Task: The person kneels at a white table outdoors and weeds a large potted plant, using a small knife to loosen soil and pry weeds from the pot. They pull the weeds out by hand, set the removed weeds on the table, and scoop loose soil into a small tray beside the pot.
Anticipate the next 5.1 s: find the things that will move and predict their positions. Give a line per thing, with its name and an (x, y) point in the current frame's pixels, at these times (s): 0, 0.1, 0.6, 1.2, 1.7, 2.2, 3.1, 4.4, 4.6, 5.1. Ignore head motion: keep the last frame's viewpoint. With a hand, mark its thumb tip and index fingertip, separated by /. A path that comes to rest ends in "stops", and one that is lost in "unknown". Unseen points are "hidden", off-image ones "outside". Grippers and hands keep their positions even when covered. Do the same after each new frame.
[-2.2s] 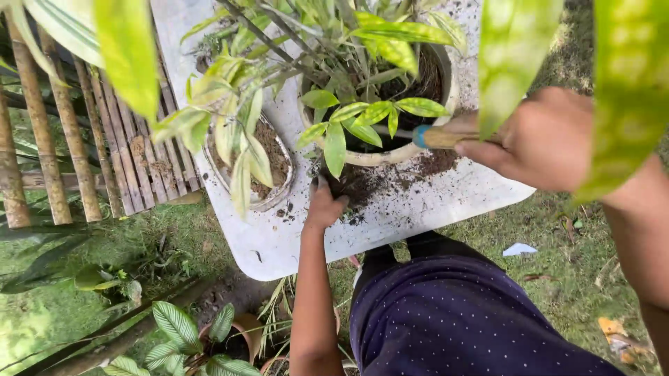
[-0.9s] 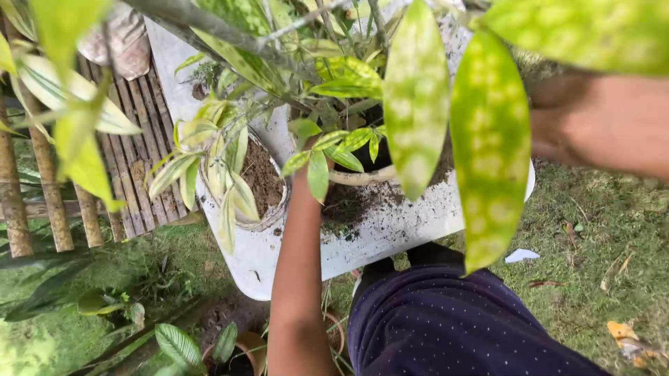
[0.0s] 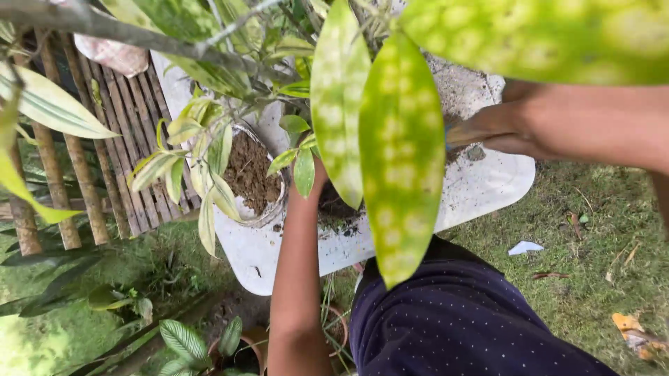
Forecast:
knife with wooden handle and blue collar: (450, 136) hidden hidden hidden (433, 184) (427, 181) (418, 173) (435, 157) (465, 159) (415, 160)
left hand: (346, 149)/(347, 136) (343, 152)/(344, 141) (346, 194)/(336, 188) (368, 169)/(345, 165) (334, 173)/(314, 162) (313, 166)/(310, 165) (355, 185)/(354, 187) (374, 176)/(359, 170) (372, 175)/(360, 169) (367, 168)/(360, 154)
right hand: (492, 156)/(460, 141) (460, 157)/(455, 147) (461, 180)/(468, 169) (488, 132)/(461, 117) (483, 194)/(448, 174) (479, 181)/(446, 173) (444, 161)/(423, 156) (472, 155)/(465, 149) (501, 172)/(497, 152) (457, 144)/(463, 139)

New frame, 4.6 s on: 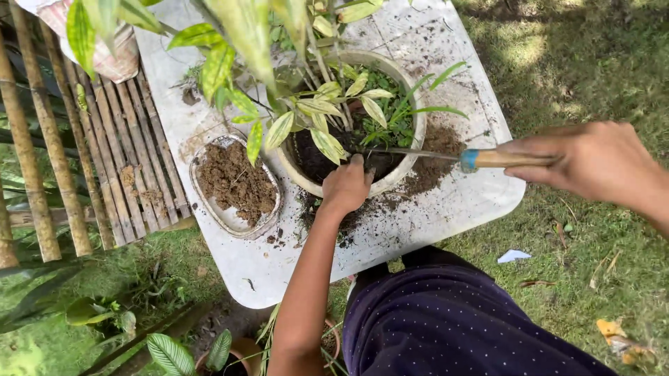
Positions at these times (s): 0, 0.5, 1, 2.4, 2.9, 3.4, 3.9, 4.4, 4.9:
knife with wooden handle and blue collar: (468, 160) (419, 161) (472, 182) (486, 161) (486, 121) (476, 156) (487, 147) (477, 127) (461, 127)
left hand: (370, 176)/(358, 170) (365, 169)/(358, 155) (364, 168)/(359, 150) (373, 156)/(370, 157) (377, 154)/(366, 153) (374, 162)/(366, 156) (367, 163)/(361, 152) (400, 135)/(394, 121) (389, 129)/(380, 127)
right hand: (505, 174)/(500, 153) (462, 145)/(467, 140) (512, 202)/(497, 185) (528, 177)/(509, 155) (536, 126)/(507, 108) (518, 166)/(505, 153) (533, 161)/(524, 139) (519, 116)/(513, 109) (496, 126)/(503, 123)

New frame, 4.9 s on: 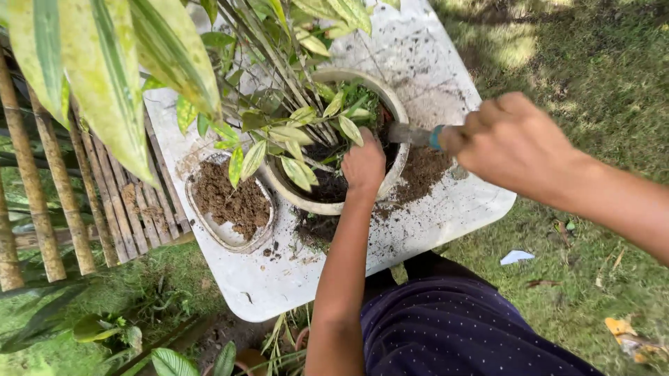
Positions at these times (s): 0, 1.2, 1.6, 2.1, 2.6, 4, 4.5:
knife with wooden handle and blue collar: (437, 138) (425, 145) (452, 147) (413, 166) (398, 156) (410, 150) (388, 149)
dark clump of weed roots and soil: hidden hidden (344, 165) (349, 178) (266, 188) (324, 237) (324, 237)
left hand: (375, 139)/(366, 137) (372, 169)/(359, 169) (357, 175)/(345, 174) (342, 184)/(336, 187) (252, 188)/(247, 195) (383, 157)/(370, 167) (367, 167)/(363, 175)
right hand: (471, 136)/(477, 133) (453, 146)/(460, 147) (488, 169)/(483, 137) (458, 167)/(444, 153) (431, 159)/(433, 153) (449, 159)/(434, 149) (416, 150)/(410, 133)

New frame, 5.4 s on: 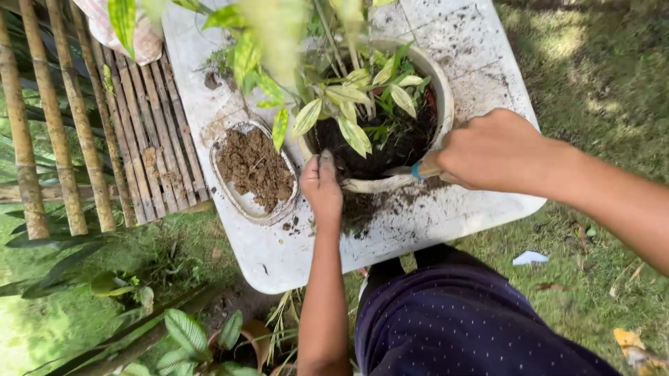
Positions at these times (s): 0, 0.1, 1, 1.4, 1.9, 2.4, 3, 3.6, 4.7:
knife with wooden handle and blue collar: (417, 170) (423, 165) (405, 174) (437, 166) (404, 204) (471, 166) (452, 193) (466, 149) (500, 150)
left hand: (330, 155)/(335, 162) (331, 147)/(330, 147) (346, 157)/(343, 153) (347, 169)/(337, 162) (351, 156)/(341, 160) (316, 190)/(316, 193) (350, 196)/(342, 191) (385, 172)/(369, 156) (390, 147)/(388, 147)
right hand: (450, 170)/(446, 165) (458, 172)/(457, 157) (434, 183)/(422, 159) (480, 184)/(459, 160) (441, 219)/(414, 202) (508, 182)/(470, 158) (490, 211)/(466, 191) (526, 133)/(522, 140) (543, 161)/(528, 146)

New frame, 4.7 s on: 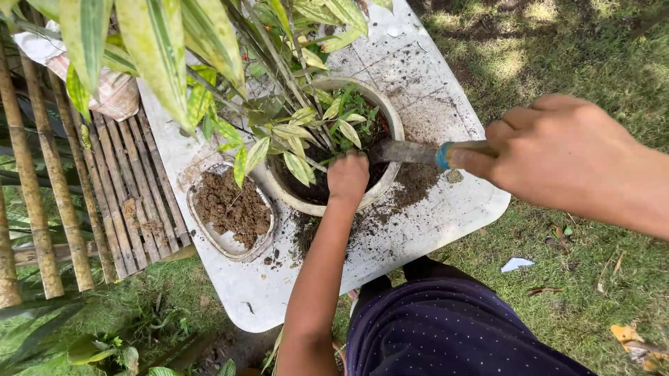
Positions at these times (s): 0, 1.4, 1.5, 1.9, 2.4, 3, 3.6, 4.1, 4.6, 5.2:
knife with wooden handle and blue collar: (443, 156) (425, 165) (423, 171) (404, 159) (417, 161) (409, 157) (418, 163) (395, 168) (396, 168) (396, 174)
green weed tuft with long narrow leaves: (345, 141) (345, 141) (345, 141) (345, 141) (345, 141) (345, 141) (358, 143) (351, 148) (342, 126) (333, 142)
left hand: (358, 163)/(357, 164) (347, 153)/(343, 141) (347, 154)/(344, 142) (348, 149)/(344, 145) (342, 149)/(337, 138) (343, 148)/(340, 135) (348, 167)/(347, 161) (348, 172)/(348, 166) (330, 152)/(331, 142) (338, 159)/(338, 149)
right hand: (480, 161)/(467, 148) (456, 185)/(440, 163) (449, 187)/(434, 166) (424, 175)/(406, 161) (445, 176)/(437, 158) (443, 163)/(433, 154) (438, 187)/(418, 166) (410, 188)/(401, 172) (412, 188)/(406, 170) (420, 193)/(410, 173)

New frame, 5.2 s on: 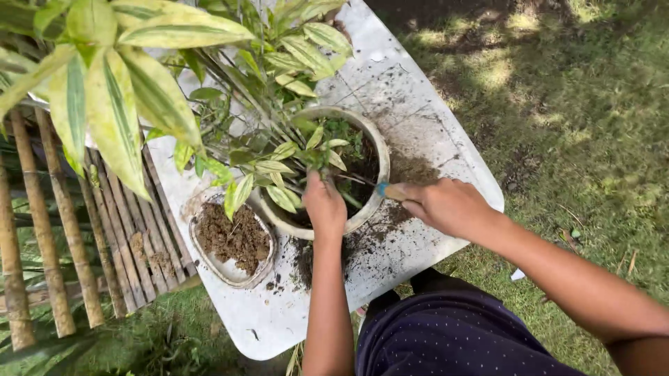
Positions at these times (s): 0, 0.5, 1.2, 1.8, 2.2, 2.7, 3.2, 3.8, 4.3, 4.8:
knife with wooden handle and blue collar: (383, 189) (383, 188) (383, 190) (382, 189) (381, 192) (383, 191) (395, 180) (401, 197) (401, 174) (393, 194)
green weed tuft with long narrow leaves: (318, 165) (325, 169) (352, 175) (316, 241) (325, 248) (305, 261) stops
left hand: (327, 178)/(327, 169) (349, 187)/(313, 169) (339, 190)/(334, 176) (317, 250)/(311, 243) (320, 261)/(312, 241) (344, 197)/(340, 190) (339, 184)/(336, 183) (321, 194)/(316, 180) (322, 205)/(317, 192) (345, 184)/(341, 163)
right hand: (408, 206)/(396, 188) (406, 211)/(394, 192) (408, 207)/(393, 189) (414, 205)/(385, 188) (413, 212)/(390, 193) (414, 211)/(402, 187) (426, 181)/(404, 182) (434, 216)/(413, 196) (435, 168)/(412, 169) (428, 190)/(407, 190)

